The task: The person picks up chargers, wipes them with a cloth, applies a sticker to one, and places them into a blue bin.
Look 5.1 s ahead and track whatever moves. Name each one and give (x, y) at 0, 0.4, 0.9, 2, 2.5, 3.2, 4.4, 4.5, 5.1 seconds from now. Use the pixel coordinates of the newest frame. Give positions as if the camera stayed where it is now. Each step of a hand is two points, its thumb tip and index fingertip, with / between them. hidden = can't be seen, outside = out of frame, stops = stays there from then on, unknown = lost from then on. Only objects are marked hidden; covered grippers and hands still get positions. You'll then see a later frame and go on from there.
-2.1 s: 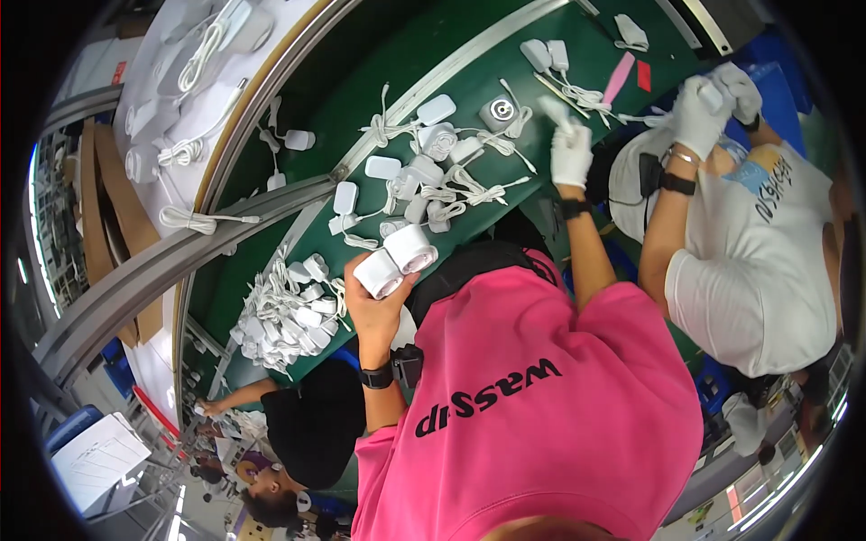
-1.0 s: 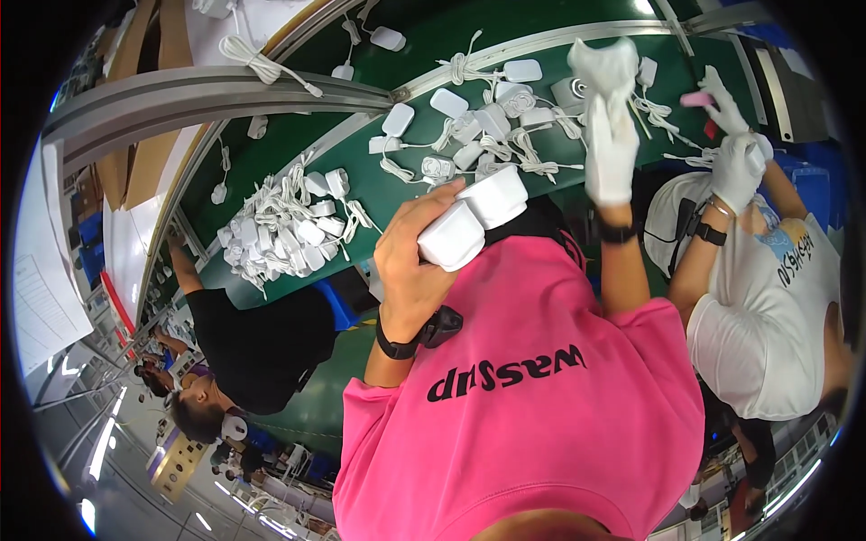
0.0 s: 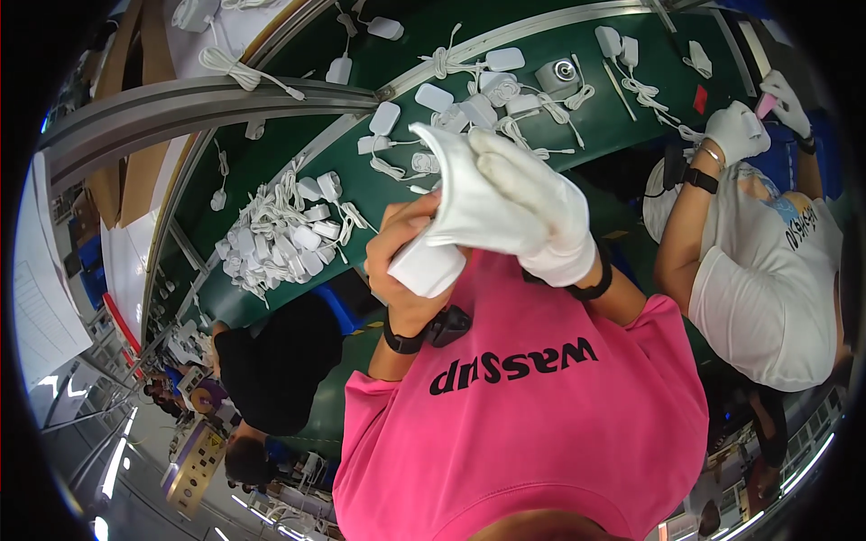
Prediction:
white charger with bundled cable: (425, 266) (414, 259) (358, 218) (403, 218) (415, 207) (418, 191) (424, 196) (417, 194) (436, 179)
white charger with bundled cable: (474, 209) (470, 220) (405, 183) (493, 194) (495, 177) (501, 172) (486, 169) (488, 169) (469, 149)
white wiping cloth: (470, 200) (457, 156) (585, 118) (593, 122) stops
left hand: (474, 237)/(424, 216) (465, 243)/(407, 220) (412, 217)/(354, 191) (337, 210)/(426, 155) (352, 199)/(416, 152) (398, 203)/(389, 148) (458, 243)/(388, 152) (451, 241)/(393, 154) (399, 160)/(464, 126)
right hand: (496, 239)/(483, 164) (501, 235)/(480, 152) (585, 137)/(593, 122) (536, 199)/(457, 153) (507, 176)/(480, 132) (540, 159)/(477, 132) (488, 224)/(496, 117) (489, 219)/(495, 119) (489, 175)/(497, 141)

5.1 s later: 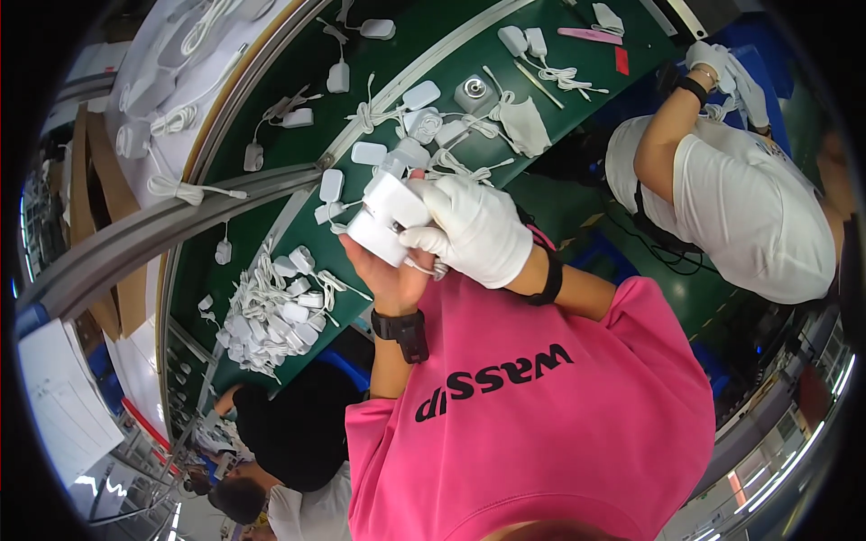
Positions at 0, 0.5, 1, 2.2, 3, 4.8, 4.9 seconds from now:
white charger with bundled cable: (376, 239) (402, 230) hidden (339, 289) hidden (336, 317) (334, 320)
white charger with bundled cable: (396, 203) (436, 195) hidden (362, 241) hidden (333, 256) (331, 260)
white wiping cloth: (522, 124) (519, 119) (372, 225) (399, 328) (346, 269) (437, 284) (425, 254)
left hand: (338, 233)/(388, 181) (363, 230)/(401, 173) (337, 250)/(363, 182) (315, 327)/(316, 237) (327, 322)/(333, 236) (294, 349)/(280, 255) (290, 353)/(278, 257)
right hand: (421, 221)/(419, 187) (521, 126)/(533, 121) (426, 241)/(406, 211) (445, 320)/(437, 310) (390, 283)/(352, 270) (438, 289)/(418, 255) (458, 269)/(439, 236)

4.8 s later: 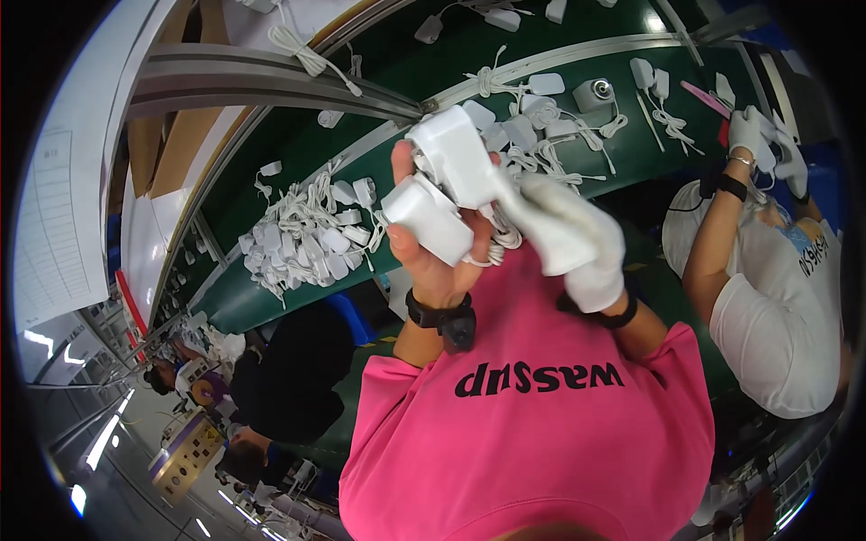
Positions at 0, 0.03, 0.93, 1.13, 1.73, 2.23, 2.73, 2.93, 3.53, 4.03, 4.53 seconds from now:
white charger with bundled cable: (428, 220) (425, 221) (436, 234) (466, 233) (469, 226) (463, 224) (457, 223) (455, 227) hidden hidden hidden
white charger with bundled cable: (455, 157) (452, 159) (512, 165) (504, 166) (491, 184) (466, 150) (477, 176) (477, 180) (470, 174) (456, 177) (442, 180)
white wiping cloth: (544, 227) (540, 197) (523, 142) (520, 131) (545, 106) (465, 217) (589, 157) (567, 140) (495, 244) (488, 239) (497, 255)
left hand: (370, 231)/(390, 140) (362, 236)/(389, 139) (467, 230)/(439, 161) (512, 226)/(464, 146) (512, 237)/(467, 144) (498, 219)/(470, 146) (501, 230)/(441, 137) (504, 234)/(444, 137) (504, 235)/(438, 141) (508, 246)/(453, 144) (489, 233)/(421, 147)
right hand: (539, 236)/(532, 196) (564, 223)/(552, 189) (562, 157)/(525, 136) (555, 157)/(517, 140) (569, 188)/(566, 135) (510, 237)/(484, 211) (604, 188)/(592, 157) (598, 196)/(585, 152) (514, 255)/(505, 217) (519, 251)/(508, 197) (514, 247)/(503, 208)

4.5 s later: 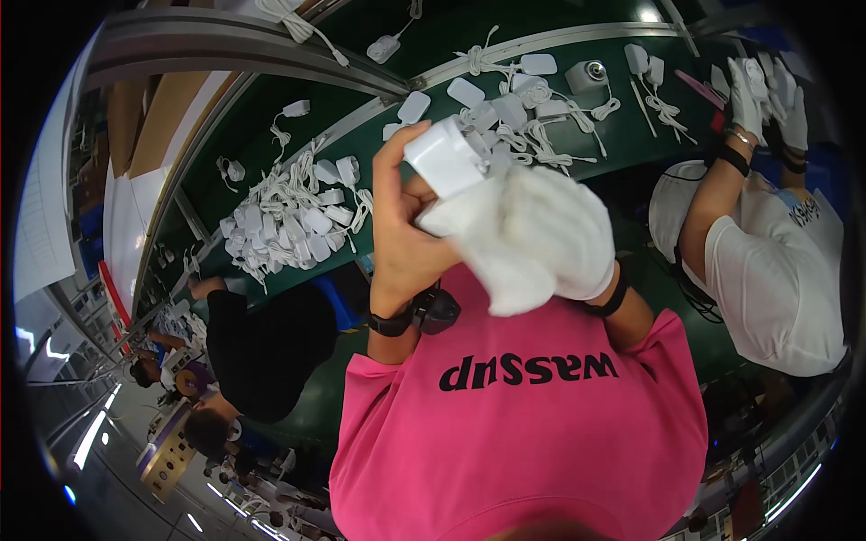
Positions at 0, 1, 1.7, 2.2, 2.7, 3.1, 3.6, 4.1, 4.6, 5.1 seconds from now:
white charger with bundled cable: hidden (447, 278) (481, 221) (449, 187) (447, 174) (452, 175) (460, 158) (481, 174) (486, 163) (633, 94)
white charger with bundled cable: (447, 161) (447, 190) (529, 175) (533, 163) (539, 162) (560, 151) (571, 146) (581, 151) (532, 151) (650, 102)
white wiping cloth: (501, 243) (525, 166) (516, 186) (511, 196) (517, 201) (532, 197) (550, 199) (558, 211) (623, 188) (668, 173)
left hand: (493, 220)/(425, 125) (397, 290)/(458, 135) (527, 247)/(488, 134) (435, 165)/(443, 130) (385, 152)/(437, 115) (391, 155)/(436, 116) (470, 172)/(437, 109) (522, 225)/(463, 112) (517, 186)/(479, 123) (654, 108)/(636, 86)
right hand: (518, 235)/(510, 195) (522, 203)/(516, 100) (525, 242)/(520, 104) (547, 208)/(527, 109) (543, 200)/(529, 111) (581, 165)/(522, 136) (605, 135)/(534, 140) (612, 130)/(549, 153) (523, 174)/(546, 119) (657, 186)/(689, 167)

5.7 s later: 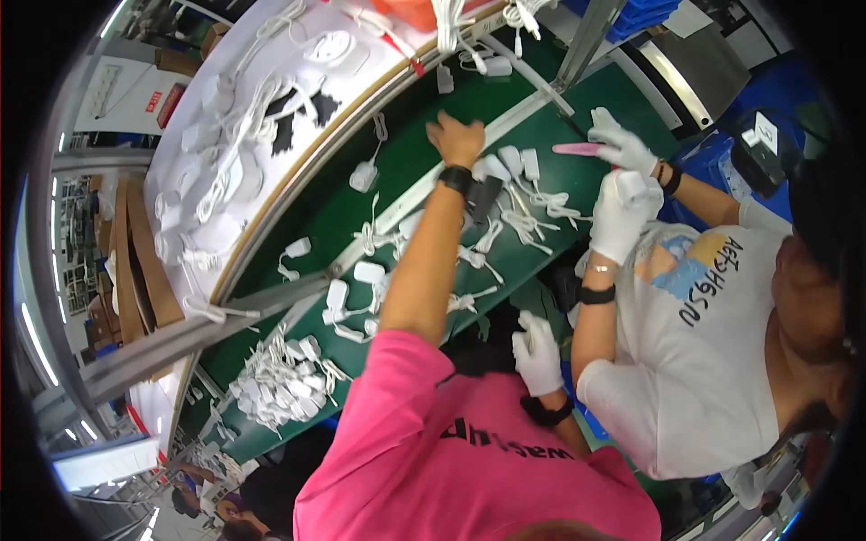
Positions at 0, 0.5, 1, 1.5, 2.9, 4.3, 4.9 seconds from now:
white wiping cloth: hidden hidden hidden hidden (360, 432) (389, 347) (327, 367)
white charger with bundled cable: (497, 65) (459, 57) (322, 178) (283, 402) (292, 421) (300, 390) (287, 393)
white charger with bundled cable: (445, 78) (402, 127) (341, 212) (362, 386) (343, 393) (348, 364) (328, 358)
left hand: (459, 126)/(426, 111) (453, 77)/(444, 54) (341, 187)/(322, 168) (315, 393)/(290, 369) (336, 421)/(291, 379) (334, 386)/(306, 354) (325, 388)/(295, 355)
right hand: (510, 338)/(514, 318) (504, 375)/(510, 363) (429, 349)/(433, 324) (355, 403)/(344, 361) (347, 439)/(336, 360) (414, 341)/(401, 318) (356, 398)/(332, 389)

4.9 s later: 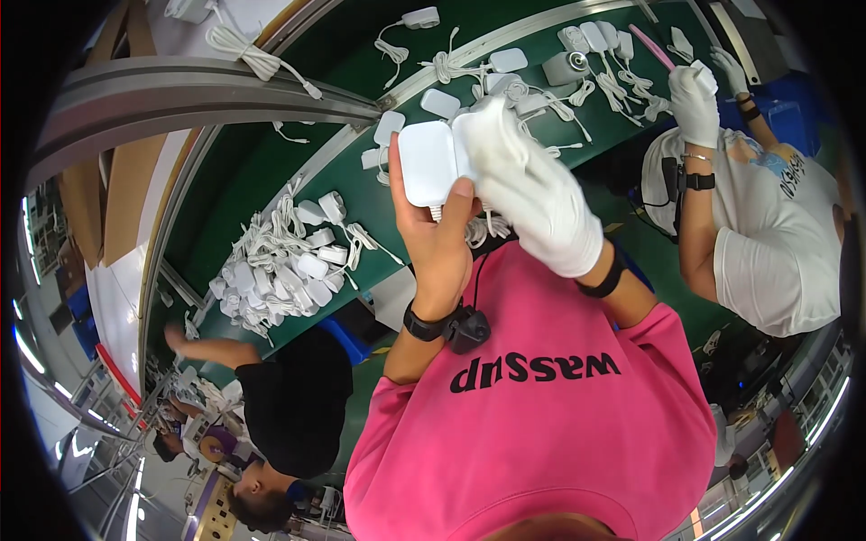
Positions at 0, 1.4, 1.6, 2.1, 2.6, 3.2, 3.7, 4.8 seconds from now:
white wiping cloth: (494, 142) (474, 126) (450, 166) (476, 123) (470, 192) (488, 161) (409, 144) (441, 160)
white charger with bundled cable: (428, 164) (431, 191) (424, 217) (443, 218) (440, 244) (377, 234) (388, 210) (415, 219)
white charger with bundled cable: (467, 146) hidden hidden (491, 181) (471, 197) (444, 219) (435, 235) (459, 207)
left hand: (467, 182)/(400, 142) (477, 214)/(383, 156) (477, 218)/(390, 162) (485, 219)/(405, 163) (483, 224)/(431, 194) (461, 252)/(383, 183) (385, 266)/(429, 171) (407, 252)/(431, 156)
right hand: (516, 202)/(505, 172) (489, 213)/(470, 175) (469, 225)/(438, 191) (529, 178)/(518, 132) (475, 268)/(466, 205) (530, 178)/(519, 135) (473, 239)/(450, 197) (469, 221)/(461, 184)

